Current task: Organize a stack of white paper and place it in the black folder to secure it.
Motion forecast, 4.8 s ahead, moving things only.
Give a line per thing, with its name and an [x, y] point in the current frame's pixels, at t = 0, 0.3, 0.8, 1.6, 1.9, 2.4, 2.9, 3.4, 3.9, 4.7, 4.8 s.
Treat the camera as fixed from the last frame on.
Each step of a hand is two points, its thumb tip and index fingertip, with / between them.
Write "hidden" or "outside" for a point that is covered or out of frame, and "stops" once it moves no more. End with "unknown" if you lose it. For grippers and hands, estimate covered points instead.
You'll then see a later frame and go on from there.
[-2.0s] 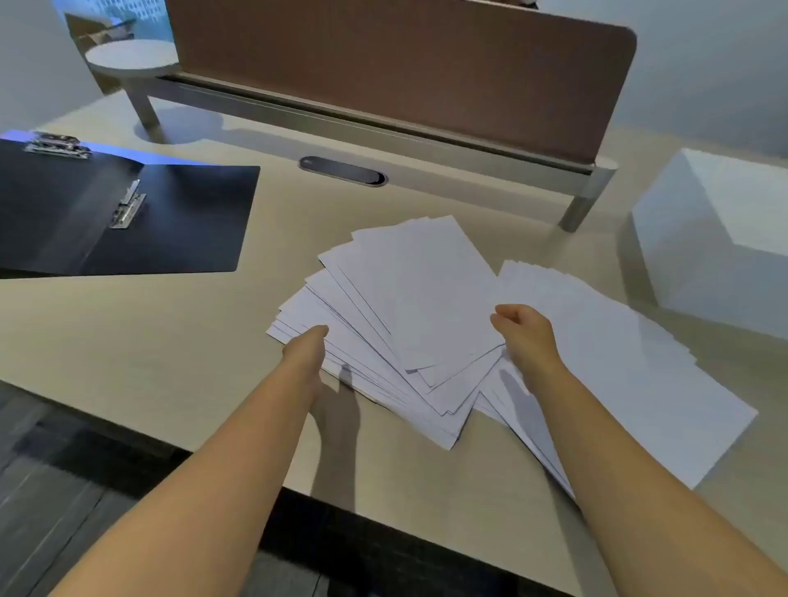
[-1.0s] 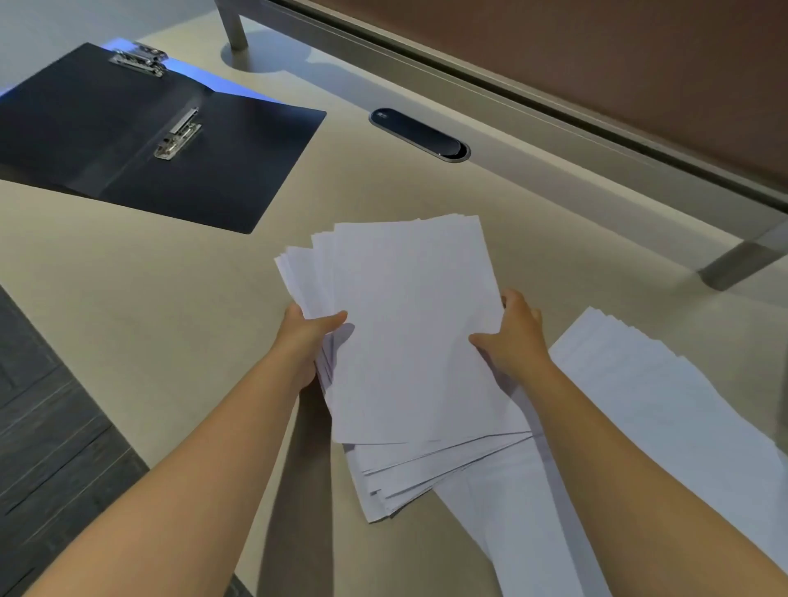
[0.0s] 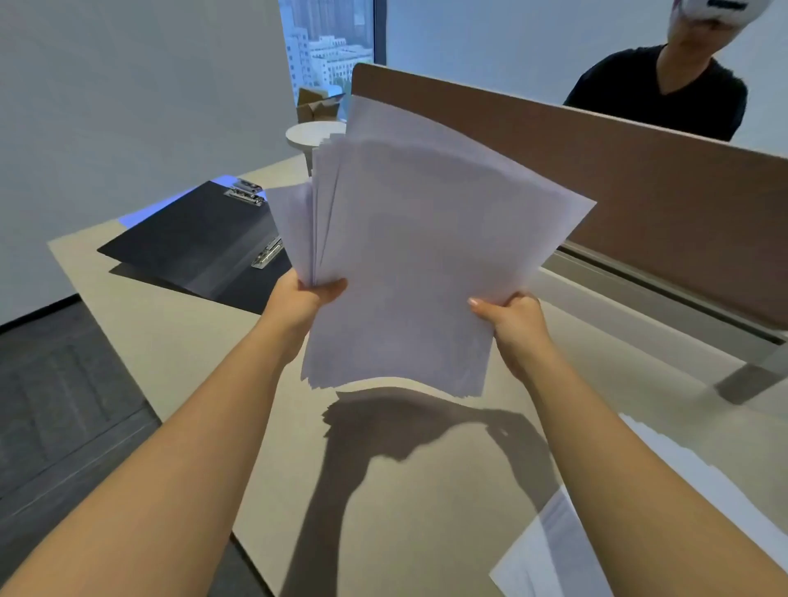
stack of white paper: [412, 265] [399, 298] [406, 292] [403, 319] [370, 345] [348, 342] [389, 343] [372, 358] [363, 369] stops
black folder: [222, 246] [222, 246] [222, 246] [222, 246] [222, 246] [222, 246] [241, 245] [229, 268] stops
left hand: [347, 281]/[343, 261] [343, 287]/[331, 259] [350, 276]/[340, 239] [321, 304]/[328, 300] [272, 330]/[280, 325] [211, 297]/[220, 296] [255, 276]/[248, 262] [244, 272]/[242, 283] [266, 284]/[271, 265] [262, 288]/[272, 269] [261, 288]/[272, 269]
right hand: [467, 303]/[471, 281] [455, 306]/[457, 282] [456, 295]/[457, 273] [462, 304]/[452, 296] [407, 313]/[398, 300] [327, 319]/[339, 304] [369, 297]/[378, 289] [353, 310]/[362, 301] [336, 321]/[349, 311] [338, 314]/[352, 308] [337, 314]/[351, 309]

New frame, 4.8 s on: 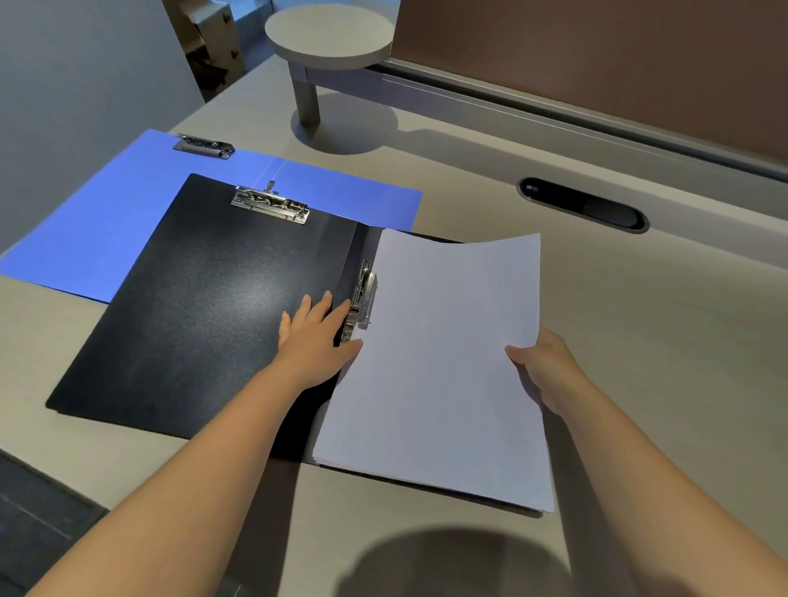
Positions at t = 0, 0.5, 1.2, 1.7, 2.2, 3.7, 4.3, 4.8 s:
stack of white paper: [443, 359] [444, 361] [445, 355] [462, 356] [462, 356] [462, 356] hidden hidden
black folder: [295, 314] [295, 314] [295, 314] [297, 366] [327, 375] [442, 391] [456, 383] [577, 390]
left hand: [356, 334]/[346, 293] [368, 289]/[382, 283] [348, 295]/[359, 306] [366, 361]/[330, 307] [323, 343]/[296, 309] [375, 492]/[378, 446] [377, 481]/[378, 457] [499, 454]/[480, 424]
right hand: [508, 350]/[506, 329] [513, 349]/[513, 338] [443, 359]/[475, 340] [447, 367]/[476, 317] [399, 401]/[408, 347] [591, 445]/[597, 444] [561, 471]/[576, 444] [668, 527]/[663, 513]

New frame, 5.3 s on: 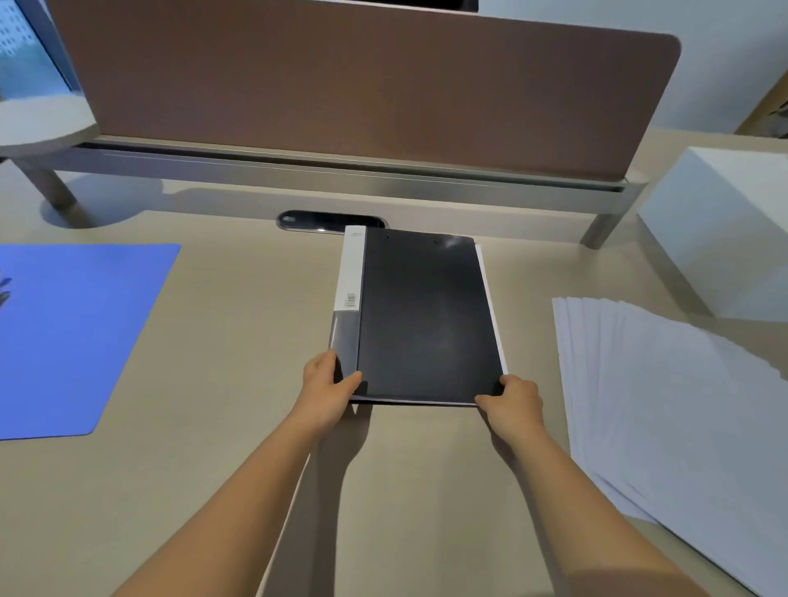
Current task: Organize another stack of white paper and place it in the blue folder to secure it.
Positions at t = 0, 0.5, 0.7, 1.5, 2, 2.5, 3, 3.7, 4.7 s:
stack of white paper: [683, 412] [683, 412] [683, 412] [651, 427] [641, 414] [672, 287] [720, 306] [686, 307] [629, 325]
left hand: [354, 377]/[350, 378] [409, 375]/[408, 351] [492, 408]/[477, 382] [592, 399]/[545, 392] [585, 408]/[608, 397] [607, 337]/[614, 310] [730, 291]/[708, 247] [639, 314]/[625, 297] [521, 308]/[521, 291]
right hand: [481, 396]/[486, 394] [550, 410]/[561, 392] [640, 451]/[654, 434] [723, 468]/[756, 434] [717, 424]/[737, 404] [755, 348]/[767, 311] outside outside/[770, 300] [758, 345]/outside

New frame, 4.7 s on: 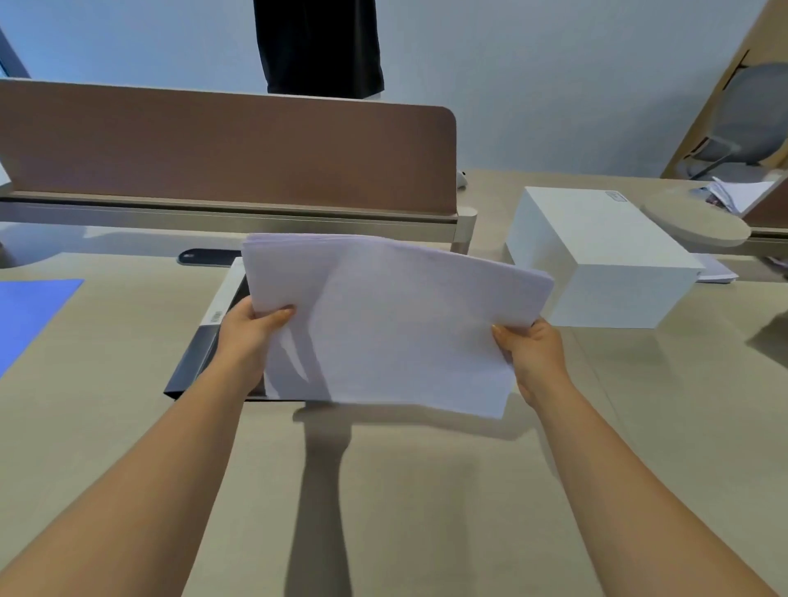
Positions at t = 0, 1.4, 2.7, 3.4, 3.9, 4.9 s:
stack of white paper: [394, 322] [124, 393] [68, 389] [49, 388] [56, 382] [57, 376]
blue folder: [27, 314] [27, 314] [27, 314] [27, 314] [27, 314] outside
left hand: [293, 309]/[293, 296] outside outside outside outside outside
right hand: [489, 333]/[491, 316] [175, 411]/[170, 384] [83, 352]/[94, 342] [56, 337]/[70, 334] [62, 325]/[83, 318] outside

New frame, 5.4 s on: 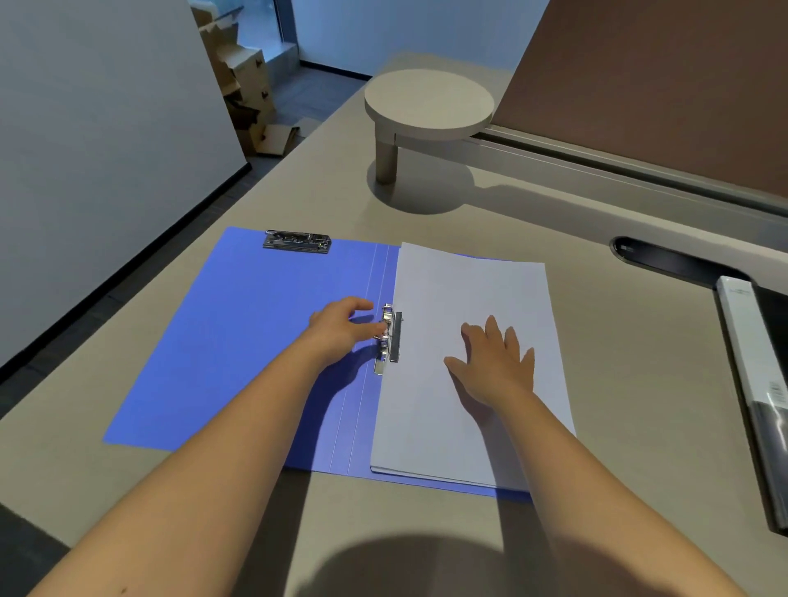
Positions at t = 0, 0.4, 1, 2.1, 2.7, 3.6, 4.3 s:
blue folder: [326, 363] [326, 363] [326, 363] [323, 477] [471, 427] [592, 414] outside
left hand: [383, 323]/[375, 310] [394, 359]/[359, 314] [352, 401]/[336, 370] outside [411, 566]/[376, 532] [535, 491]/[510, 490] outside
right hand: [450, 353]/[465, 322] [450, 357]/[465, 320] [416, 429]/[416, 377] [441, 522]/[425, 526] [603, 512]/[588, 510] [751, 537]/[718, 511] outside

